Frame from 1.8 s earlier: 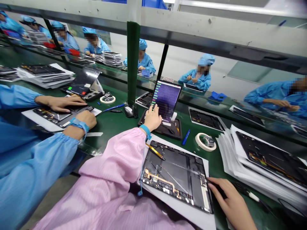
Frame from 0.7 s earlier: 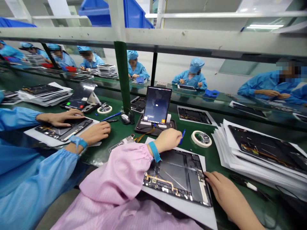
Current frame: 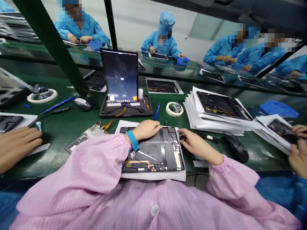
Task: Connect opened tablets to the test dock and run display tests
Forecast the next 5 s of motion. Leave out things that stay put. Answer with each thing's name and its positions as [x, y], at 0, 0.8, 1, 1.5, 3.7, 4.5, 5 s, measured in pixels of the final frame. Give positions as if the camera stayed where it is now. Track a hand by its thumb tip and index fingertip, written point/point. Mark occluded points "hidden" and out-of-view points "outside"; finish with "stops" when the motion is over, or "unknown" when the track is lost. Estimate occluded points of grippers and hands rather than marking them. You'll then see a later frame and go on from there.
black cable with angled plug: [166, 123] [171, 121] [191, 123] [181, 146] stops
black computer mouse: [236, 148] [236, 148] [236, 148] [236, 148] hidden [228, 145] [228, 145]
right hand: [183, 139]/[179, 131] [173, 124]/[169, 119] [192, 123]/[188, 120] [181, 143]/[181, 144] unknown

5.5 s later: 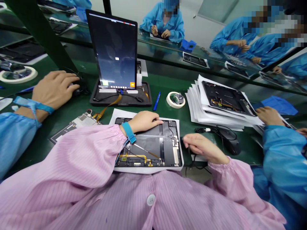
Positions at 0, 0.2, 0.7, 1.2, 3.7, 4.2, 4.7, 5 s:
black cable with angled plug: [183, 139] [199, 131] [182, 138] [182, 137] [183, 140] [181, 137] [182, 136] [187, 117]
left hand: [164, 122]/[156, 124] [164, 122]/[156, 124] [164, 122]/[155, 125] [164, 123]/[155, 125] [165, 121]/[157, 123] [164, 122]/[158, 122] [164, 122]/[158, 123] [163, 118]/[159, 116]
right hand: [186, 137]/[188, 146] [212, 129]/[203, 132] [184, 141]/[180, 135] [183, 140]/[179, 133] [189, 145]/[185, 136] [181, 141]/[178, 143] [183, 141]/[179, 143] [185, 127]/[183, 116]

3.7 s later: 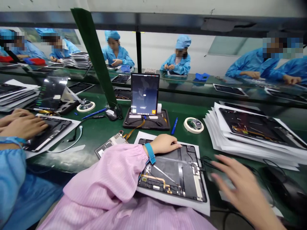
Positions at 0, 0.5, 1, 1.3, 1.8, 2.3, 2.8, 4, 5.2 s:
opened black tablet chassis: [172, 170] [172, 170] [172, 170] [172, 170] [172, 170] [172, 170] [172, 170] [161, 165] [187, 79]
white paper sheet: [171, 172] [171, 172] [171, 172] [171, 172] [171, 172] [171, 172] [171, 172] [160, 170] [187, 82]
blue pen: [174, 126] [174, 126] [174, 126] [174, 126] [177, 128] [214, 154] [214, 161] [173, 120] [173, 120]
black cable with angled plug: [203, 169] [201, 166] [201, 165] [205, 144] [200, 142] [196, 140] stops
left hand: [182, 146]/[174, 148] [181, 147]/[175, 147] [181, 147]/[175, 148] [179, 143]/[176, 141] [131, 112]/[130, 109] [146, 125]/[143, 124] [152, 157]/[147, 157] [155, 127]/[153, 129] [144, 119]/[147, 119]
right hand: [211, 176]/[205, 166] [201, 171]/[198, 173] [204, 171]/[199, 173] [204, 155]/[201, 143] [180, 128]/[179, 128] [195, 150]/[197, 152] [194, 155]/[197, 158] [171, 138]/[174, 135] [192, 80]/[194, 80]

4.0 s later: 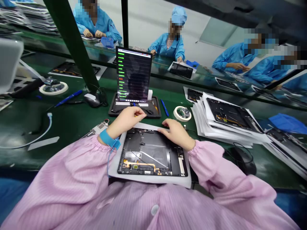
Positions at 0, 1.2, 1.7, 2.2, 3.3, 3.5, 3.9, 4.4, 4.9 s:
opened black tablet chassis: [153, 153] [185, 60] hidden hidden hidden hidden hidden hidden hidden
white paper sheet: [151, 157] [185, 64] hidden hidden hidden hidden hidden hidden hidden
opened black tablet chassis: hidden [189, 90] [189, 90] [189, 90] [189, 84] [183, 57] [183, 130] [157, 149] [157, 150]
white paper sheet: hidden [189, 93] [189, 93] [189, 93] [184, 87] [183, 68] [176, 142] [155, 153] [156, 153]
left hand: [147, 116]/[145, 118] [135, 106]/[138, 106] [138, 110]/[140, 111] [141, 113]/[142, 114] [140, 112]/[143, 114] [140, 112]/[142, 113] [126, 99]/[127, 102] [145, 134]/[146, 135] [142, 138]/[144, 140]
right hand: [162, 126]/[165, 123] [188, 65]/[189, 65] unknown

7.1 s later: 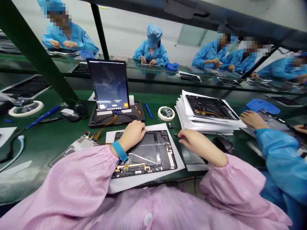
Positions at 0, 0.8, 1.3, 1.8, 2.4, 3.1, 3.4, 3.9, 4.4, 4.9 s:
black cable with straight plug: [178, 136] [174, 146] [176, 145] [179, 144] [178, 147] [175, 142] stops
left hand: [146, 130]/[144, 132] [148, 130]/[144, 132] [150, 127]/[144, 133] [150, 128]/[143, 134] [150, 129]/[143, 135] [151, 126]/[146, 130] [92, 101]/[94, 96] [102, 105]/[98, 106] [114, 108]/[111, 98] [116, 107]/[113, 97]
right hand: [182, 137]/[179, 137] [176, 146]/[173, 145] [178, 147]/[172, 144] [176, 149]/[172, 139] [179, 146]/[173, 140] [175, 146]/[171, 141] [173, 147]/[170, 142] stops

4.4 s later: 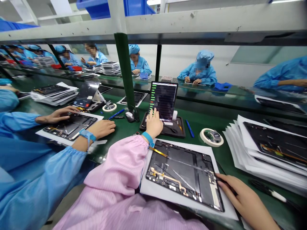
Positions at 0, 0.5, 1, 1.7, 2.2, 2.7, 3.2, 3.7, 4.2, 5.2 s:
black cable with straight plug: [219, 179] [219, 179] [220, 179] [228, 183] [231, 168] hidden hidden hidden hidden hidden
black cable with angled plug: [225, 159] [225, 159] [225, 159] [225, 159] [225, 159] [230, 160] [227, 174] [219, 175] [220, 175] [220, 178]
left hand: [160, 121]/[160, 112] [162, 120]/[162, 112] [166, 116]/[167, 106] [194, 149]/[189, 151] [191, 150]/[185, 152] stops
right hand: [220, 185]/[215, 176] [220, 184]/[215, 175] [221, 184]/[215, 176] [224, 182]/[221, 177] [231, 172]/[227, 162] [230, 165]/[218, 151] [226, 173]/[223, 175] [218, 174]/[212, 167] [218, 174]/[214, 166] [214, 184]/[219, 190]

